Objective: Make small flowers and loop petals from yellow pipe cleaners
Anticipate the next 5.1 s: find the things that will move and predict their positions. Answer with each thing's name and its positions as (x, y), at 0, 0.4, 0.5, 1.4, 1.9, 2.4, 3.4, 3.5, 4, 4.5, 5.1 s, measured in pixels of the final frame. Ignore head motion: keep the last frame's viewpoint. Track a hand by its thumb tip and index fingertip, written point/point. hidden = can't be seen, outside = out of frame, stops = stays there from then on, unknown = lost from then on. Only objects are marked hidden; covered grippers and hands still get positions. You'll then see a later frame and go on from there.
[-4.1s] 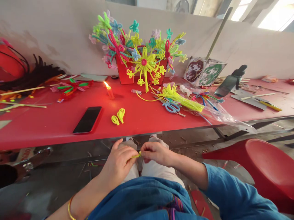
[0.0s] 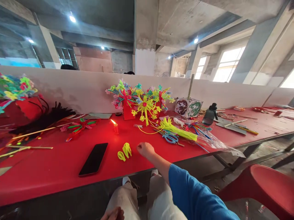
yellow pipe cleaner: (150, 133) (150, 133) (148, 135) (157, 188) (159, 194) (158, 182) (146, 209) (146, 206) (150, 203) (142, 188) (144, 189)
right hand: (138, 147)/(138, 148) (148, 136)/(149, 133) (148, 136)/(149, 134) (168, 196)/(167, 201) (167, 198)/(164, 200) (163, 183)/(159, 181) (150, 176)/(150, 178) (150, 176)/(150, 178) (149, 175)/(149, 180) (150, 178)/(149, 187) (145, 185)/(147, 193)

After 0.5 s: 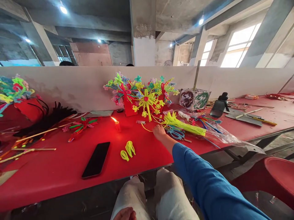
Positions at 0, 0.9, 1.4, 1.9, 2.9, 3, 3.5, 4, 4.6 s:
yellow pipe cleaner: (152, 131) (165, 192) (167, 199) (165, 184) (153, 215) (153, 212) (157, 209) (148, 192) (150, 193)
right hand: (151, 133)/(152, 130) (178, 203)/(177, 208) (176, 205)/(173, 206) (170, 186)/(166, 183) (156, 179)/(156, 182) (156, 179)/(156, 182) (155, 178)/(155, 183) (156, 184)/(156, 192) (150, 192)/(153, 198)

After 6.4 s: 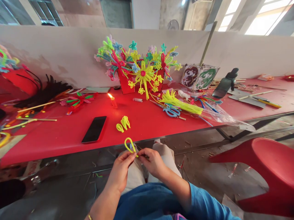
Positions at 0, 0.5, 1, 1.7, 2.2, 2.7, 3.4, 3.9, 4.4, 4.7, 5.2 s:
yellow pipe cleaner: (131, 147) (139, 156) (139, 158) (140, 160) (140, 158) (140, 161) (132, 156) (127, 153) (126, 153) (126, 156) (130, 158)
left hand: (137, 153)/(136, 154) (145, 165)/(143, 167) (142, 165)/(141, 168) (144, 168)/(140, 166) (142, 166)/(139, 166) (146, 165)/(143, 170) (138, 160)/(139, 161) (133, 158)/(133, 158) (131, 158)/(133, 156) (132, 160)/(134, 160) (139, 158)/(139, 159)
right hand: (140, 157)/(137, 158) (142, 151)/(140, 151) (140, 153)/(137, 152) (138, 154)/(138, 151) (142, 152)/(138, 149) (139, 153)/(137, 154) (135, 160)/(135, 162) (135, 157)/(133, 156) (130, 160)/(133, 164) (131, 162)/(134, 168) (140, 158)/(142, 163)

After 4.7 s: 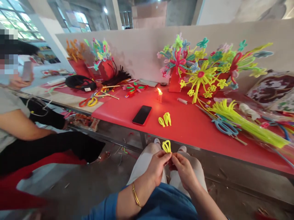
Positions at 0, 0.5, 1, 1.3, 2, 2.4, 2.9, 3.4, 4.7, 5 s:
yellow pipe cleaner: (167, 147) (170, 150) (171, 148) (170, 149) (169, 151) (173, 155) (170, 151) (171, 153) (171, 156) (174, 160)
left hand: (173, 154)/(173, 154) (180, 155)/(179, 156) (180, 151)/(178, 150) (179, 149)/(177, 150) (179, 153)/(178, 153) (182, 161)/(181, 161) (179, 155)/(178, 156) (180, 158)/(179, 160) (180, 162)/(179, 161) (181, 166)/(180, 165)
right hand: (170, 155)/(170, 161) (181, 156)/(180, 162) (181, 154)/(181, 157) (180, 152)/(179, 158) (180, 159)/(177, 156) (183, 161)/(183, 164) (184, 158)/(182, 158) (182, 160)/(182, 165) (181, 162)/(181, 166) (183, 165)/(182, 168)

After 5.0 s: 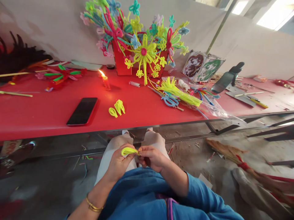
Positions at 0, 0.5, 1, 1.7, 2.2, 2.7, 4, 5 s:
yellow pipe cleaner: (130, 151) (126, 146) (129, 147) (129, 147) (129, 147) (128, 146) (133, 147) (126, 106)
left hand: (137, 153)/(136, 153) (135, 146)/(135, 149) (138, 150)/(137, 151) (138, 150)/(138, 153) (137, 149)/(135, 154) (137, 148)/(136, 152) (126, 144)/(127, 145) (117, 119)/(120, 115)
right hand: (138, 152)/(139, 155) (138, 148)/(135, 150) (138, 150)/(139, 154) (138, 152)/(139, 155) (136, 149)/(139, 154) (138, 148)/(138, 154) (142, 148)/(141, 152) (122, 117)/(118, 112)

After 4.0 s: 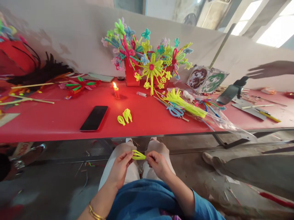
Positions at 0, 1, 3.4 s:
yellow pipe cleaner: (139, 155) (132, 113) (135, 109)
left hand: (133, 152)/(134, 153) (126, 126)/(128, 123) unknown
right hand: (148, 157)/(147, 161) (130, 125)/(127, 120) (179, 99)/(179, 97)

